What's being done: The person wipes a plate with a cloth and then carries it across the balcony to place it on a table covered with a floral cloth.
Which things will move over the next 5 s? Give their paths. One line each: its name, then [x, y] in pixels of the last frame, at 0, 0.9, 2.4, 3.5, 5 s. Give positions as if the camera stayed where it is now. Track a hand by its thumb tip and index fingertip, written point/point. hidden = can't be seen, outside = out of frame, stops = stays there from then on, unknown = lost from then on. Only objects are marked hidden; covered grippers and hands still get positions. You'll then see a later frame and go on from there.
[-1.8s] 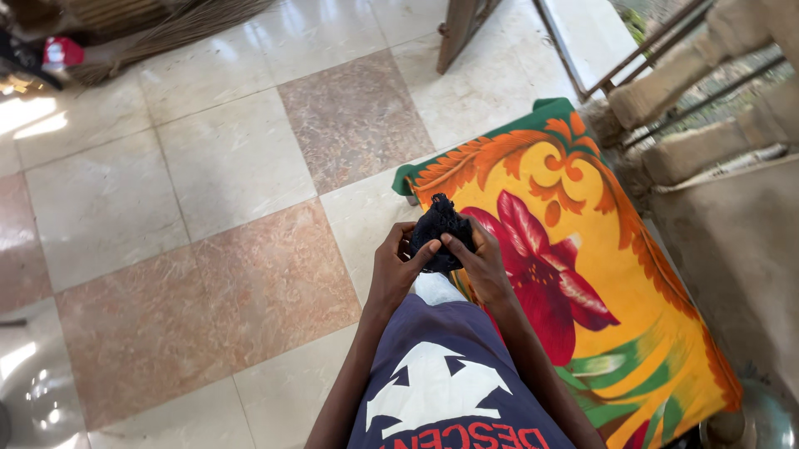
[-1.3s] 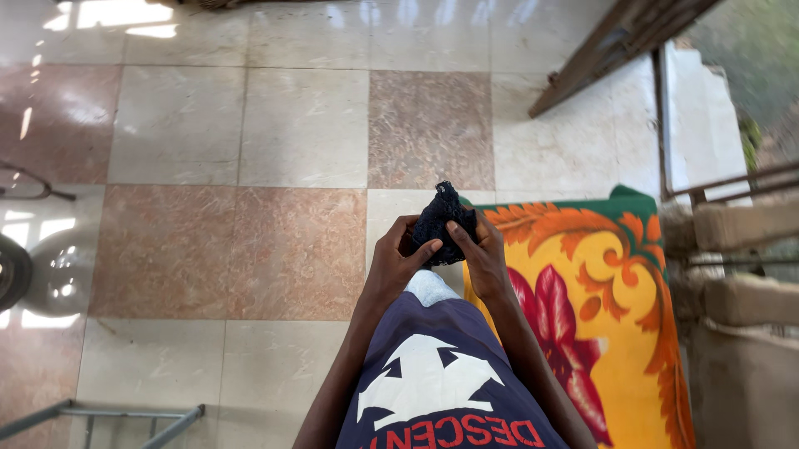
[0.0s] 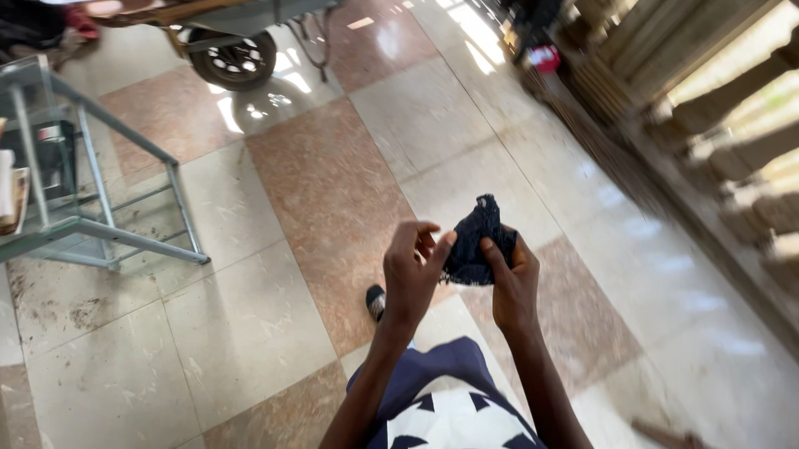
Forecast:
dark navy cloth: [478, 244] [324, 79] outside outside outside
left hand: [450, 233]/[438, 233] [297, 72]/[306, 92] outside outside outside
right hand: [487, 240]/[482, 231] [335, 80]/[330, 82] outside outside outside

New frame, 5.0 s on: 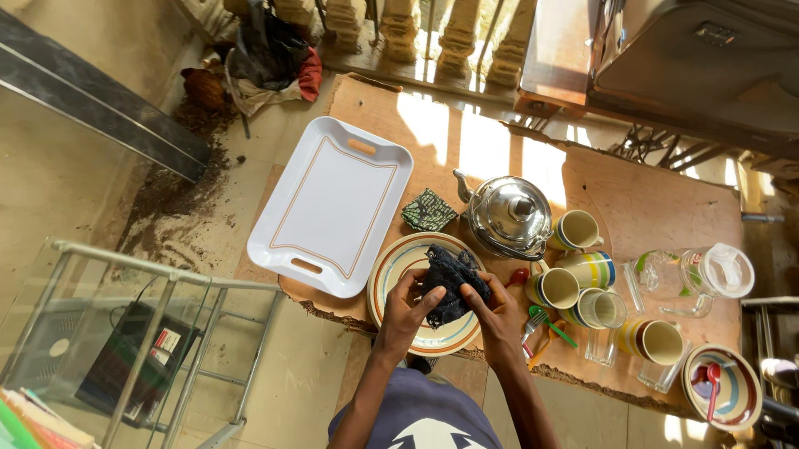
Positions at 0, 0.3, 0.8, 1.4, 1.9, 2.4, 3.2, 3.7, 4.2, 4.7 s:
dark navy cloth: [451, 283] [435, 260] [418, 233] [438, 199] stops
green patterned cloth: [428, 211] [428, 211] [428, 211] [428, 211] [443, 206] [417, 222] [484, 277] [422, 263] [402, 277] [465, 265]
left hand: [441, 293]/[439, 276] [426, 258]/[426, 248] [413, 227]/[408, 215] [398, 218]/[394, 214] [397, 235]/[395, 233] [398, 218]/[392, 221] [389, 273]/[394, 250] [390, 258]/[388, 245] [396, 257]/[388, 248] [405, 265]/[389, 250]
right hand: [467, 289]/[463, 276] [447, 264]/[452, 254] [425, 232]/[434, 231] [437, 228]/[449, 224] [435, 211]/[436, 217] [427, 224]/[444, 220] [475, 298]/[494, 270] [408, 284]/[404, 254] [372, 307]/[378, 279] [448, 272]/[460, 254]

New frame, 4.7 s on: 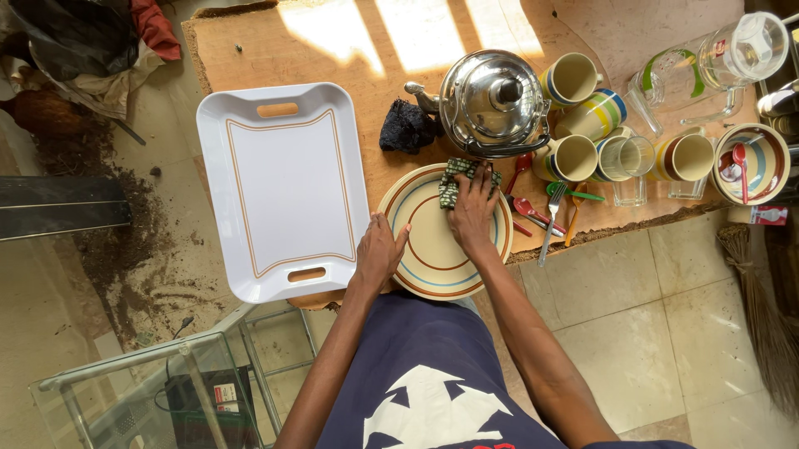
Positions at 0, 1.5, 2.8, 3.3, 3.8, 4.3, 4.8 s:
green patterned cloth: [464, 181] [433, 271] [436, 228] [427, 277] [437, 197] [511, 252] [478, 300]
left hand: [408, 225]/[380, 213] [403, 238]/[377, 211] [385, 243]/[378, 212] [379, 240]/[379, 213] [383, 245]/[371, 213] [439, 302]/[442, 260] [434, 284]/[448, 260]
right hand: [451, 199]/[456, 175] [408, 297]/[416, 261] [427, 247]/[424, 212] [422, 299]/[412, 261] [425, 210]/[416, 183] [488, 267]/[488, 231] [462, 311]/[459, 285]

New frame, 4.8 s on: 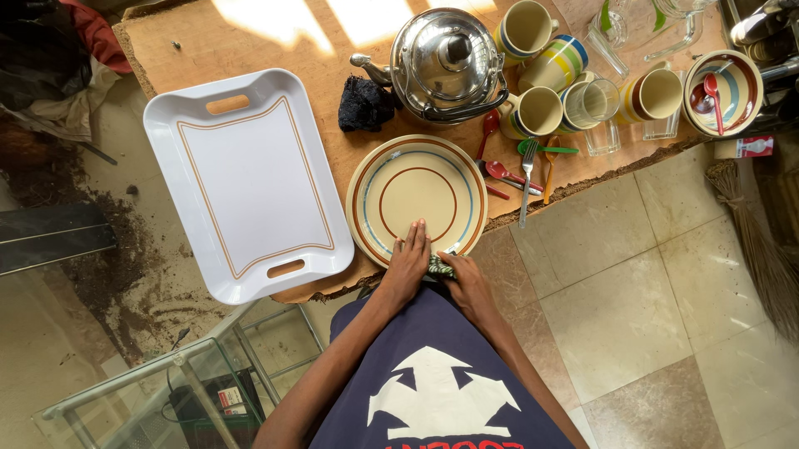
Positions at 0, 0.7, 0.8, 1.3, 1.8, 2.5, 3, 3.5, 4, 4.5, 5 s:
green patterned cloth: [441, 264] [474, 269] [479, 269] [508, 266] [466, 234] [409, 183] [435, 116] [426, 157] [431, 195] [415, 257] [392, 300]
cream plate with brown and blue rings: [418, 203] [421, 207] [424, 207] [450, 222] [440, 198] [410, 192] [400, 193] [391, 201] [387, 196] [381, 194] [389, 184]
left hand: [415, 260]/[426, 234] [426, 273]/[434, 253] [428, 276]/[437, 256] [459, 295]/[465, 270] [451, 265]/[448, 244] [387, 237]/[393, 231] [365, 241]/[373, 243] [362, 238]/[366, 244] [353, 236]/[355, 247] [352, 226]/[362, 223] [365, 208]/[367, 177]
right hand: [446, 282]/[440, 256] [486, 255]/[476, 258] [490, 255]/[480, 257] [521, 244]/[514, 249] [478, 214]/[480, 197] [406, 184]/[417, 161] [434, 118]/[446, 99] [420, 163]/[427, 133] [429, 182]/[425, 185] [414, 248]/[408, 248] [384, 288]/[377, 281]

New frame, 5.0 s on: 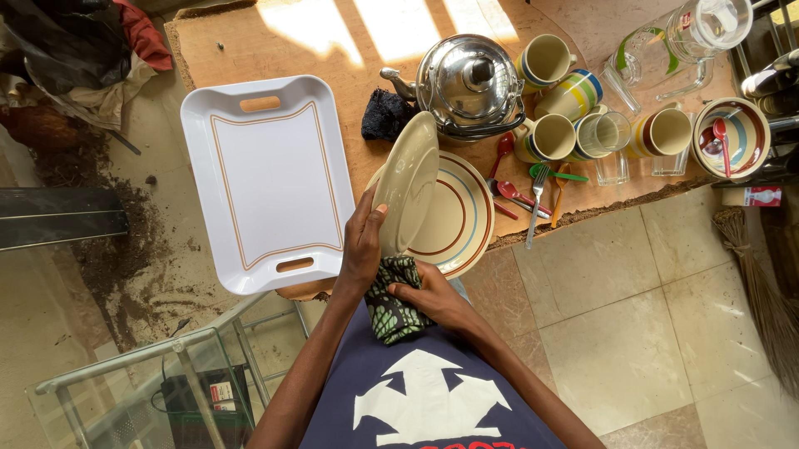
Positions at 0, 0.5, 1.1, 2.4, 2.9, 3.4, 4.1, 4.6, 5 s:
green patterned cloth: [397, 299] [427, 201] [398, 234] [413, 201] [434, 246] hidden hidden [447, 248] [447, 248]
cream plate with brown and blue rings: [406, 186] [411, 187] [393, 190] [396, 199] [400, 207] [417, 216] [561, 300] [643, 406] outside
left hand: [381, 206]/[385, 179] [390, 202]/[397, 187] [362, 192]/[368, 192] [380, 208]/[382, 198] [380, 225]/[382, 214] [418, 263]/[417, 234] [534, 231]/[510, 180] [633, 336]/[633, 307] [729, 394]/[732, 378]
right hand: [391, 286]/[385, 280] [434, 191]/[438, 167] [393, 234]/[411, 202] [408, 178]/[416, 158] [433, 221]/[448, 215] [459, 218]/[429, 231] [632, 376]/[607, 339] outside outside

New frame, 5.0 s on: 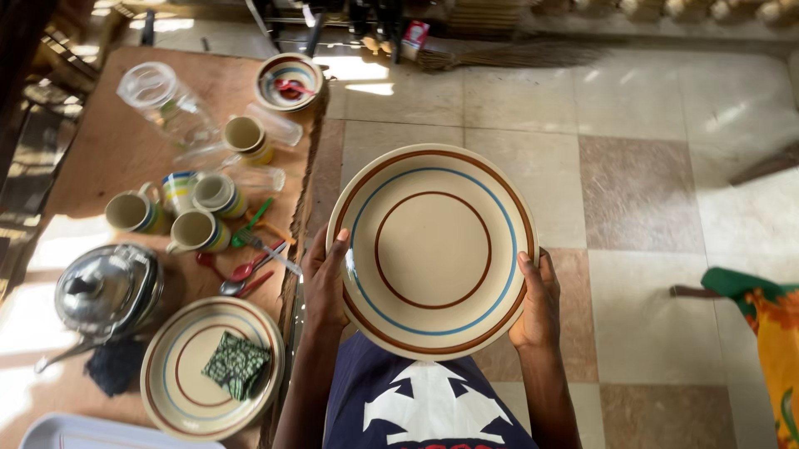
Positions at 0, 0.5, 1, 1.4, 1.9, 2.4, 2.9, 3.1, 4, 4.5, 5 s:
cream plate with brown and blue rings: [433, 252] [507, 167] [563, 130] [624, 136] [772, 184] outside outside outside outside outside outside
left hand: [342, 236]/[350, 217] [440, 112]/[448, 111] [517, 53]/[520, 65] [591, 53]/[589, 67] [756, 101]/[736, 112] outside outside outside outside outside outside/[796, 283]
right hand: [525, 254]/[519, 245] [591, 206]/[588, 202] [631, 198]/[649, 201] [684, 208]/[707, 217] outside outside outside outside outside outside outside

